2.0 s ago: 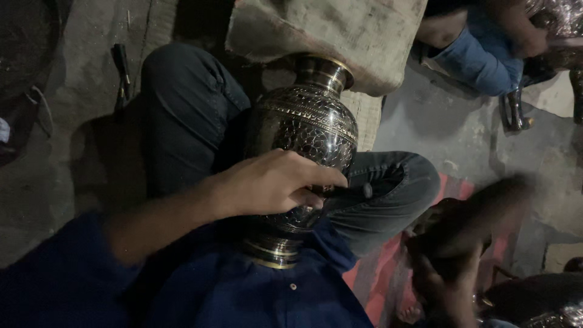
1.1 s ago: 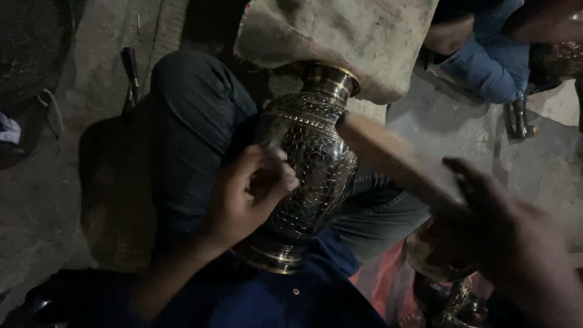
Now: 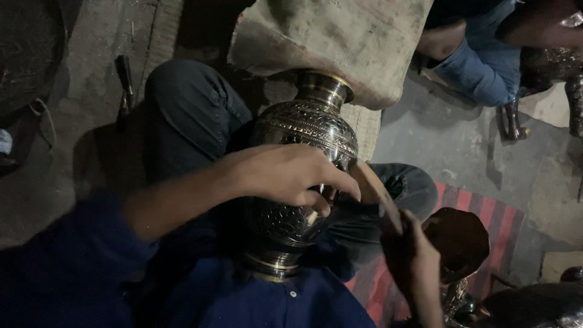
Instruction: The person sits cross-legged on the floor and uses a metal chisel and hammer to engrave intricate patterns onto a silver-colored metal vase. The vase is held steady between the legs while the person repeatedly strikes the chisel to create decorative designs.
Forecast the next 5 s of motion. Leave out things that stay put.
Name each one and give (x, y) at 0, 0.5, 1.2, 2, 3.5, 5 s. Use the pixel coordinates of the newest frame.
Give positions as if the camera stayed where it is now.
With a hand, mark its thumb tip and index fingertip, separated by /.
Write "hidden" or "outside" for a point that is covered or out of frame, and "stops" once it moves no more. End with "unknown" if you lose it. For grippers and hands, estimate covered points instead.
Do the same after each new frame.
dark metal chisel: (344, 199) (358, 216) (339, 179) (353, 207) (300, 180) (349, 174)
wooden mallet stick: (381, 200) (445, 275) (422, 211) (407, 242) (386, 153) (385, 200)
left hand: (328, 216)/(361, 199) (327, 219)/(361, 208) (329, 205)/(342, 168) (327, 219)/(358, 199) (308, 200)/(302, 176) (332, 196)/(358, 167)
right hand: (384, 234)/(402, 209) (393, 262)/(440, 250) (433, 243)/(451, 207) (402, 258)/(420, 234) (438, 217)/(435, 151) (386, 239)/(403, 211)

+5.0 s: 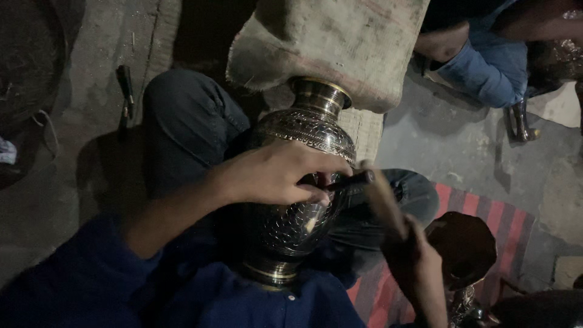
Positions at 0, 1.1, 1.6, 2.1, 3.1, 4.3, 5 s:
dark metal chisel: (344, 183) (359, 197) (361, 207) (359, 206) (321, 162) (289, 168) (342, 166)
wooden mallet stick: (386, 206) (411, 230) (442, 258) (411, 238) (396, 147) (365, 137) (463, 146)
left hand: (328, 205)/(354, 176) (333, 208)/(366, 194) (329, 209)/(365, 201) (329, 208)/(363, 198) (319, 188)/(324, 154) (310, 185)/(297, 172) (334, 191)/(346, 156)
right hand: (387, 246)/(405, 217) (391, 252)/(417, 227) (413, 259)/(428, 242) (409, 250)/(438, 229) (428, 187)/(434, 141) (439, 148)/(428, 101) (482, 176)/(461, 160)

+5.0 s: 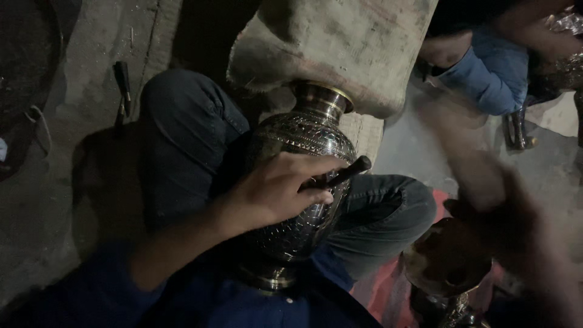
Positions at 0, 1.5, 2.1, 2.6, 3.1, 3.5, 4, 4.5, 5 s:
dark metal chisel: (344, 174) (358, 229) (353, 180) (333, 169) (321, 168) (337, 186) (351, 197) (315, 176) (330, 183)
wooden mallet stick: (466, 155) (447, 283) (475, 209) (409, 171) (437, 139) (416, 183) (417, 219) (445, 165) (457, 164)
left hand: (335, 199)/(348, 164) (327, 230)/(361, 221) (334, 204)/(357, 170) (327, 196)/(334, 160) (320, 194)/(320, 166) (328, 206)/(343, 174) (330, 215)/(354, 191) (317, 201)/(317, 174) (322, 209)/(330, 178)
right hand: (485, 187)/(463, 169) (435, 280)/(420, 250) (417, 244)/(448, 216) (440, 209)/(454, 162) (455, 194)/(439, 161) (441, 222)/(447, 184) (421, 244)/(441, 219) (452, 212)/(470, 161) (447, 209)/(456, 167)

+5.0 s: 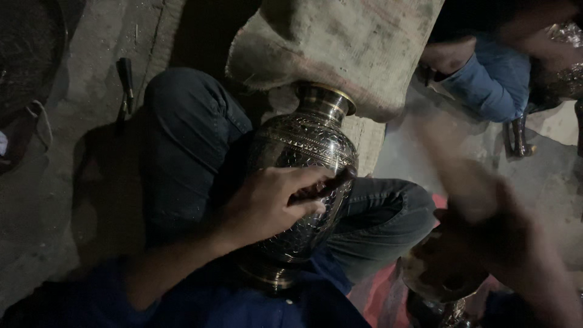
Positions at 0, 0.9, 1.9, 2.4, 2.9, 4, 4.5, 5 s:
engraved metal vase: (298, 185) (298, 185) (310, 194) (305, 193) stops
dark metal chisel: (333, 185) (284, 144) (271, 114) (293, 160) (307, 170) (367, 184) (345, 160) (319, 160)
wooden mallet stick: (460, 169) (443, 214) (378, 173) (374, 173) (378, 173) (426, 200) (438, 224) (440, 111)
left hand: (324, 211)/(333, 180) (296, 169)/(296, 150) (288, 103)/(295, 102) (308, 185)/(303, 162) (326, 191)/(318, 163) (350, 205)/(372, 176) (341, 190)/(356, 158) (327, 185)/(323, 157)
right hand: (449, 213)/(458, 172) (430, 250)/(445, 217) (351, 215)/(363, 179) (352, 212)/(366, 179) (423, 222)/(420, 191) (463, 223)/(450, 210) (405, 251)/(429, 228) (410, 172)/(415, 124)

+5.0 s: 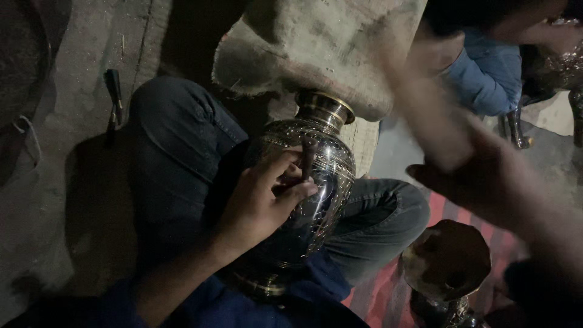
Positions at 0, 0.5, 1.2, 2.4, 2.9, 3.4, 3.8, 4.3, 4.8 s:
dark metal chisel: (307, 162) (281, 181) (301, 179) (307, 176) (299, 182) (284, 193) (303, 185) (342, 191) (360, 219)
wooden mallet stick: (426, 108) (355, 139) (373, 153) (387, 180) (400, 83) (359, 151) (382, 140) (414, 178) (423, 237)
left hand: (316, 187)/(310, 159) (305, 196)/(289, 185) (318, 199)/(309, 176) (319, 198)/(314, 164) (313, 203)/(300, 180) (306, 206)/(289, 196) (317, 206)/(303, 186) (333, 218)/(343, 185) (333, 226)/(357, 210)
right hand: (399, 171)/(403, 122) (439, 150)/(422, 120) (445, 165)/(444, 127) (414, 213)/(416, 196) (420, 154)/(424, 121) (441, 157)/(430, 147) (435, 161)/(422, 136) (474, 159)/(449, 160) (405, 247)/(417, 236)

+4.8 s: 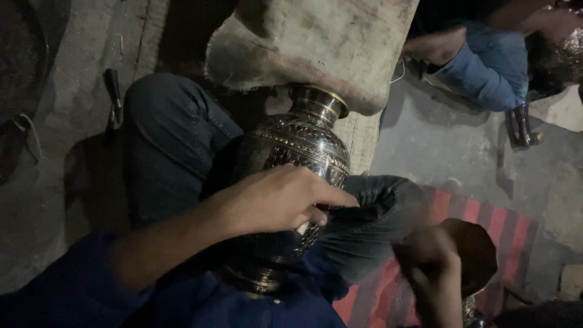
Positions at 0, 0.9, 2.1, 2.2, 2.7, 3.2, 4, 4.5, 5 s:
dark metal chisel: (351, 212) (292, 182) (344, 208) (345, 215) (338, 210) (319, 193) (329, 210) (336, 240) (328, 210)
wooden mallet stick: (419, 232) (383, 110) (411, 219) (446, 227) (436, 261) (394, 192) (455, 211) (432, 275) (428, 234)
left hand: (322, 219)/(348, 203) (300, 206)/(292, 184) (320, 226)/(347, 200) (320, 228)/(349, 205) (309, 221)/(343, 200) (311, 214)/(325, 174) (312, 226)/(335, 198) (308, 243)/(341, 232) (306, 228)/(332, 198)
right hand: (401, 243)/(414, 232) (394, 178)/(379, 130) (433, 232)/(426, 215) (404, 254)/(422, 232) (380, 274)/(406, 251) (409, 213)/(418, 195) (450, 216)/(431, 212) (386, 277)/(402, 263) (385, 246)/(399, 231)

